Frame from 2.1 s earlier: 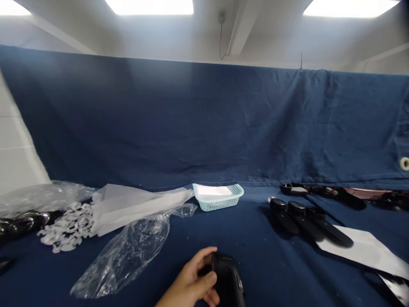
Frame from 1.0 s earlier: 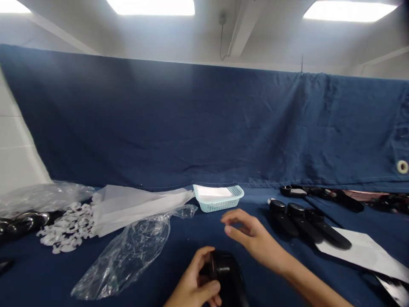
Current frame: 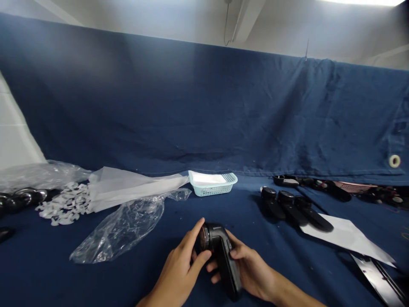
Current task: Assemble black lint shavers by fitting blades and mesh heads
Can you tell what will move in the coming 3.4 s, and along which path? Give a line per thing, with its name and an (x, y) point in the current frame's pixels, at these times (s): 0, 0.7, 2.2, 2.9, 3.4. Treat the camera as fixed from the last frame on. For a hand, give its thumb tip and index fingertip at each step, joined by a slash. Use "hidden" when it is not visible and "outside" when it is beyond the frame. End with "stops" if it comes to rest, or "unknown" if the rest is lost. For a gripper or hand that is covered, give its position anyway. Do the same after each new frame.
black lint shaver with silver mesh head: (224, 255) (228, 262) (227, 258) stops
left hand: (206, 250)/(203, 220) (211, 257)/(207, 226) (207, 257)/(206, 227) (206, 248)/(203, 223) (207, 245)/(196, 216)
right hand: (232, 256)/(215, 234) (239, 263)/(226, 230) (231, 248)/(219, 224) (226, 254)/(217, 224) (226, 251)/(217, 224)

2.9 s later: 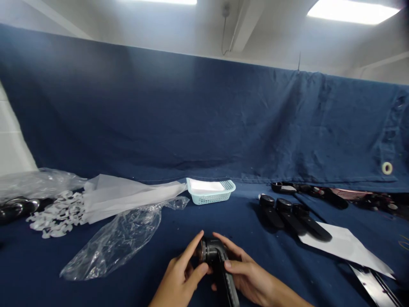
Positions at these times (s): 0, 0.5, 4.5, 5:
left hand: (204, 260)/(201, 233) (205, 257)/(194, 225) unknown

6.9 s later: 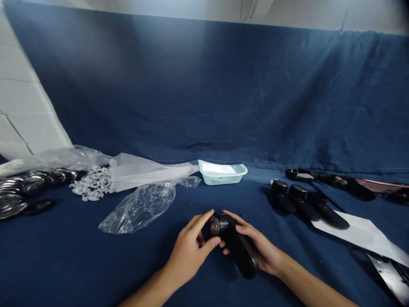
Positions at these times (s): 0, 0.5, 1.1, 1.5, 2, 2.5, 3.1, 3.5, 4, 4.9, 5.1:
black lint shaver with silver mesh head: (236, 243) (238, 244) (238, 243) (241, 244) (242, 250) (238, 250) (217, 244) (219, 249) (226, 250) (213, 232) (213, 232)
left hand: (215, 239)/(214, 212) (216, 242)/(215, 214) (216, 241)/(214, 215) (219, 245)/(214, 218) (217, 246)/(217, 217) (215, 246)/(214, 218) (206, 224)/(205, 207) (209, 227)/(209, 213) (213, 232)/(210, 215) (202, 219)/(214, 227) (202, 219)/(212, 229)
right hand: (236, 227)/(225, 213) (236, 227)/(224, 213) (237, 221)/(222, 215) (238, 222)/(221, 220) (239, 228)/(224, 219) (237, 225)/(218, 224) (237, 249)/(222, 218) (242, 252)/(221, 234) (243, 252)/(223, 232) (233, 239)/(234, 205) (233, 236)/(234, 205)

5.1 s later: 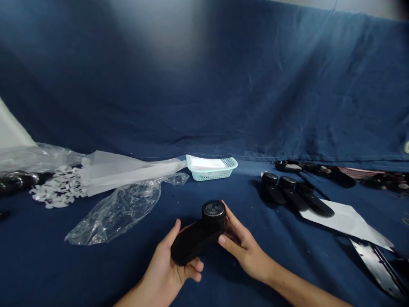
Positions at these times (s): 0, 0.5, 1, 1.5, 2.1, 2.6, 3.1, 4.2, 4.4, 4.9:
black lint shaver with silver mesh head: (199, 235) (200, 236) (206, 233) (215, 236) (214, 238) (214, 237) (216, 251) (232, 227) (227, 235) (221, 238)
left hand: (187, 222)/(199, 231) (186, 223)/(203, 226) (188, 219)/(217, 243) (218, 275)/(220, 236) (220, 283)/(219, 234) (219, 286)/(216, 230) (222, 301)/(221, 235) (242, 260)/(234, 221) (241, 255)/(232, 225) (241, 259)/(238, 240)
right hand: (221, 238)/(223, 203) (218, 239)/(220, 204) (224, 233)/(226, 202) (230, 230)/(225, 205) (223, 246)/(225, 206) (225, 242)/(224, 206) (243, 261)/(229, 209) (249, 230)/(240, 216) (243, 246)/(233, 217) (236, 258)/(230, 219)

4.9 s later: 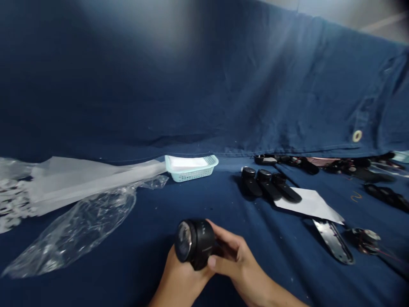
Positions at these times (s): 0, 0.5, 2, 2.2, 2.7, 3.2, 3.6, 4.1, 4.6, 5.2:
black lint shaver with silver mesh head: (197, 244) (197, 240) (200, 236) (194, 229) (191, 221) (193, 221) (194, 221) (195, 223) (197, 227) (197, 232)
left hand: (218, 261)/(215, 242) (219, 260)/(218, 240) (200, 251)/(202, 228) (197, 244)/(191, 223) (195, 233)/(186, 218) (196, 234)/(187, 216) (196, 232)/(187, 217) (196, 234)/(187, 216) (197, 241)/(189, 219) (198, 248)/(195, 225)
right hand: (209, 265)/(205, 224) (211, 262)/(207, 220) (211, 247)/(208, 222) (240, 218)/(239, 208) (223, 253)/(219, 257) (236, 244)/(235, 257) (299, 180)/(293, 186) unknown

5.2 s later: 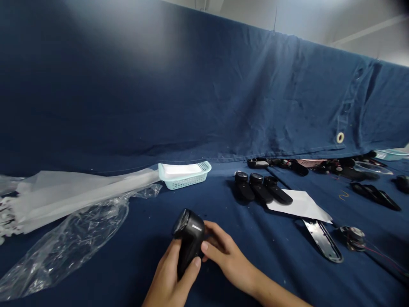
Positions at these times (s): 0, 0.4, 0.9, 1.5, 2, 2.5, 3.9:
black lint shaver with silver mesh head: (190, 240) (192, 243) (193, 243) (193, 242) (194, 243) (194, 243) (193, 251)
right hand: (204, 245)/(198, 226) (206, 253)/(199, 229) (206, 255)/(196, 237) (206, 253)/(198, 242) (206, 254)/(199, 242) (204, 258)/(195, 240) (211, 267)/(206, 254)

